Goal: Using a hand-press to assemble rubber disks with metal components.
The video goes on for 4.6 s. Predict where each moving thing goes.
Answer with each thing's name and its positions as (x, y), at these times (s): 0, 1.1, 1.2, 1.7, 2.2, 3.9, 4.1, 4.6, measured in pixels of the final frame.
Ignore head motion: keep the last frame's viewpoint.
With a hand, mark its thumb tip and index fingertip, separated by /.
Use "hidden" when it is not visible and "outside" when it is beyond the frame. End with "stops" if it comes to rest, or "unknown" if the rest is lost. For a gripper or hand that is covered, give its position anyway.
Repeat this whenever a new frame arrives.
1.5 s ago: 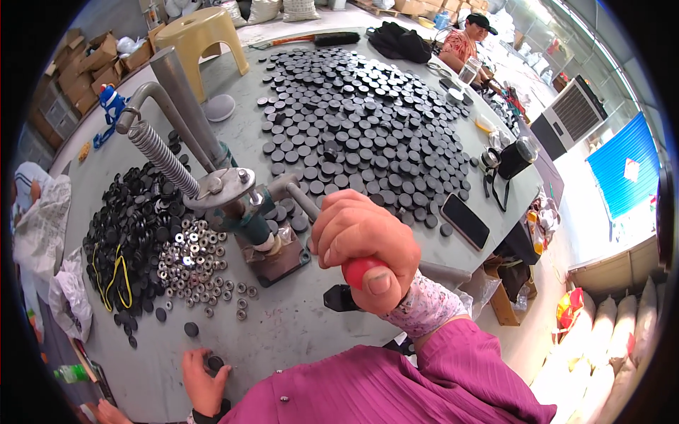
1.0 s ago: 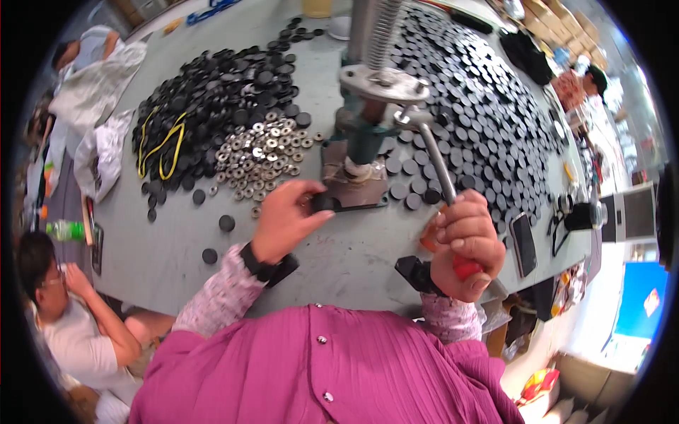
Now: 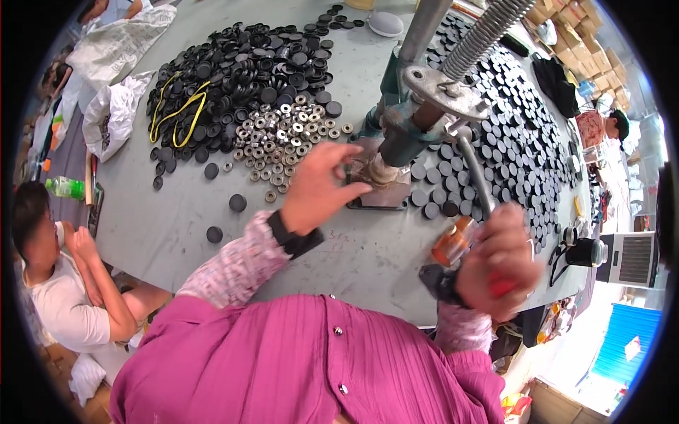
press lever with red knob: (485, 201) (502, 185) (493, 190) (493, 196) (517, 152) (513, 75) (510, 73) (491, 75)
black rubber disk: (238, 202) (372, 168) (370, 170) hidden hidden hidden hidden hidden
black rubber disk: (214, 234) (214, 234) (214, 234) (214, 234) (368, 180) hidden hidden hidden
left hand: (364, 188)/(359, 152) (389, 182)/(380, 158) (387, 186)/(379, 157) (215, 245)/(206, 225) (367, 196)/(361, 175) (332, 120)/(334, 108) (332, 117)/(331, 108) (346, 122)/(339, 110)
right hand: (520, 302)/(491, 263) (583, 266)/(529, 229) (554, 291)/(509, 253) (547, 316)/(500, 266) (614, 167)/(562, 153) (489, 116)/(490, 103) (477, 115)/(478, 104) (467, 109)/(471, 98)

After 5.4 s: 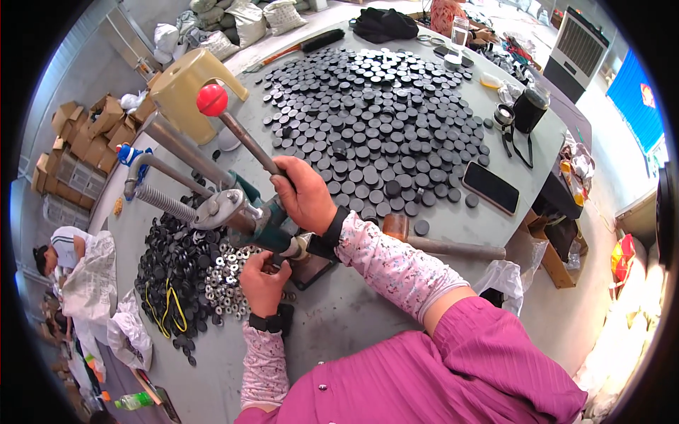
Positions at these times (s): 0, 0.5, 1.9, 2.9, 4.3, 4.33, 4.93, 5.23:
press lever with red knob: (253, 148) (278, 116) (360, 223) (350, 220) (249, 150) stops
white woven sack: (501, 286) hidden hidden hidden (482, 304) (480, 305) (464, 299) (479, 302)
left hand: (285, 264)/(271, 255) (296, 251)/(279, 241) (238, 228)/(232, 225) (280, 247)/(268, 239) (301, 290)/(304, 283) (311, 289)/(314, 281) (365, 301)/(370, 294) (408, 263)/(415, 242)
right hand: (272, 181)/(272, 165) (285, 163)/(280, 148) (378, 290)/(382, 291) (362, 275)/(368, 276) (501, 284)/(502, 289) (493, 295)/(494, 302) (413, 291)/(416, 284) (510, 224)/(515, 217)

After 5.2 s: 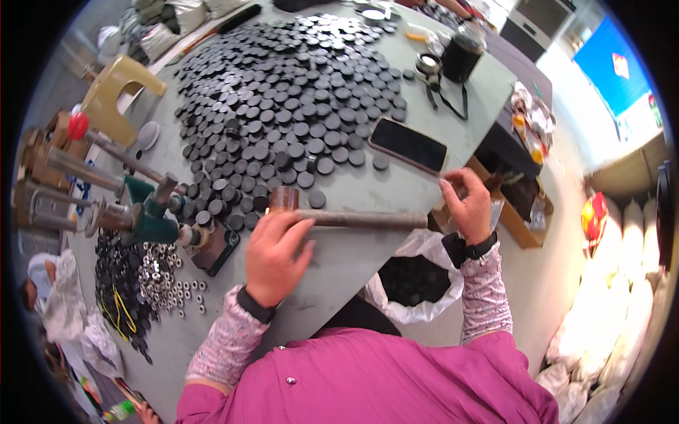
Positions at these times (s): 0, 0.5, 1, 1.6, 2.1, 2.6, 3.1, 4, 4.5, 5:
mallet with amber head: (324, 218) (310, 262) (273, 313) stops
black smartphone: (407, 145) (434, 121) (439, 126) stops
bunch of black rubber disks: hidden hidden hidden (349, 175) (360, 194) (387, 210) hidden hidden hidden hidden
bunch of black rubber disks: hidden hidden hidden hidden hidden hidden hidden (364, 192) (419, 269) hidden
left hand: (306, 244)/(308, 221) (329, 279)/(336, 252) (270, 232)/(242, 180) (353, 205)/(318, 154) (339, 248)/(318, 179) (386, 249)/(368, 186) (354, 242)/(355, 193) (362, 230)/(333, 162) (390, 289)/(387, 236) (269, 203)/(248, 178)
right hand: (439, 187)/(446, 178) (441, 138)/(452, 113) (401, 188)/(385, 134) (366, 180)/(343, 138) (412, 214)/(391, 159) (406, 219)/(378, 171) (445, 245)/(436, 210) (382, 185)/(347, 153) (454, 256)/(436, 221) (369, 114)/(390, 94)

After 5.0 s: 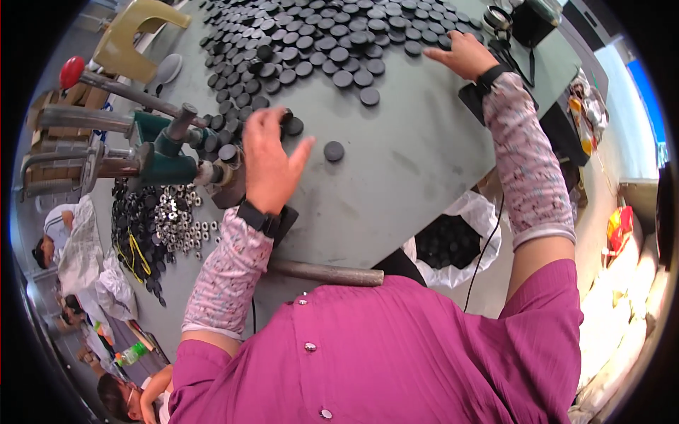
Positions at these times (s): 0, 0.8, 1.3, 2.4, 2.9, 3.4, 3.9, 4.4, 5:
bunch of black rubber disks: hidden (379, 143) (400, 154) hidden hidden hidden hidden hidden hidden
bunch of black rubber disks: hidden hidden hidden hidden (384, 111) (383, 138) (467, 219) hidden hidden
bunch of black rubber disks: hidden hidden hidden hidden hidden (364, 88) (364, 88) (364, 88) (448, 182)
left hand: (304, 136)/(281, 107) (338, 208)/(317, 125) (388, 193)/(372, 111) (287, 57)/(250, 58) (389, 132)/(359, 88) (376, 185)/(344, 109) (448, 260)/(466, 183) (332, 86)/(297, 61) (458, 199)/(427, 140)
right hand: (426, 53)/(450, 37) (441, 163)/(424, 92) (421, 161)/(378, 97) (357, 21)/(370, 19) (381, 95)/(369, 59) (420, 158)/(385, 89) (485, 241)/(467, 181) (413, 65)/(410, 46) (441, 161)/(423, 132)

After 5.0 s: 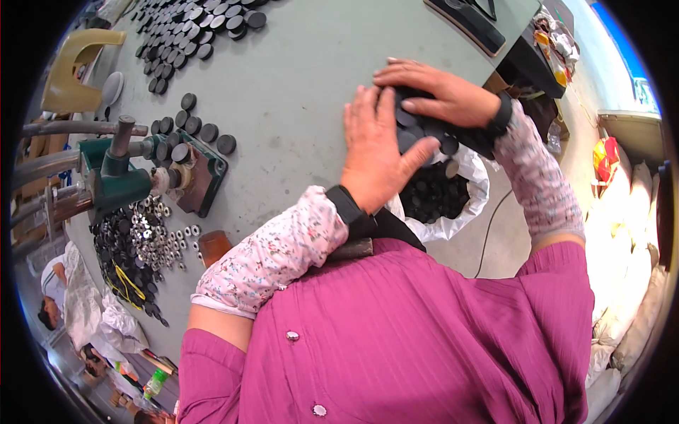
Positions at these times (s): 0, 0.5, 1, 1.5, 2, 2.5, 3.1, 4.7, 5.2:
bunch of black rubber disks: (189, 129) (189, 129) (209, 137) (215, 125) (214, 129) (221, 117) (273, 67) (445, 154) hidden
left hand: (434, 145)/(387, 89) (407, 205)/(402, 180) (182, 206)/(183, 201) (164, 184)/(168, 168) (162, 220)/(167, 214) (237, 154)/(194, 124) (268, 81)/(250, 61) (442, 200)/(441, 111) (253, 85)/(204, 77)
right hand: (408, 108)/(381, 81) (450, 151)/(438, 132) (164, 134)/(147, 129) (179, 157)/(166, 148) (160, 106)/(151, 94) (243, 93)/(223, 78) outside (459, 151)/(451, 128) (437, 100)/(429, 68)

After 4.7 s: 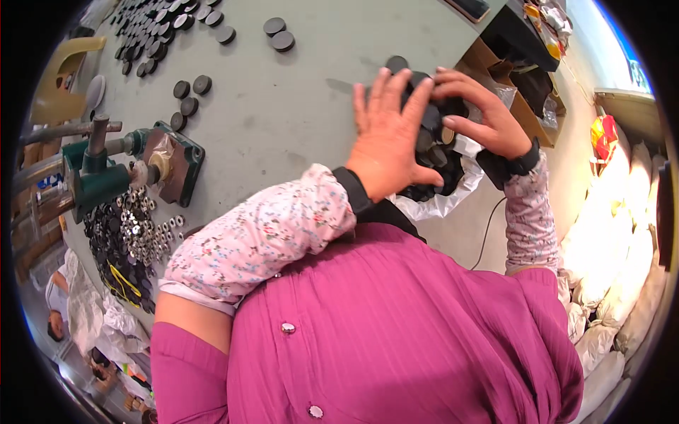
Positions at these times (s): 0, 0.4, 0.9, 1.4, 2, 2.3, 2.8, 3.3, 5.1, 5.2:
bunch of black rubber disks: hidden hidden (251, 37) (249, 58) (355, 60) (430, 124) hidden hidden hidden hidden
left hand: (431, 173)/(423, 77) (227, 67)/(180, 65) (245, 43)/(214, 45) (230, 56)/(191, 58) (352, 121)/(320, 31) (432, 166)/(415, 73) (369, 175)/(367, 154) (353, 201)/(353, 183) (335, 284)/(330, 275) (339, 278)/(334, 266)
right hand: (446, 120)/(436, 95) (418, 67)/(409, 36) (223, 38)/(213, 17) (208, 60)/(188, 51) (371, 62)/(359, 24) (437, 111)/(427, 73) (418, 177)/(427, 164) (420, 170)/(420, 162) (375, 241)/(367, 234) (383, 228)/(376, 220)

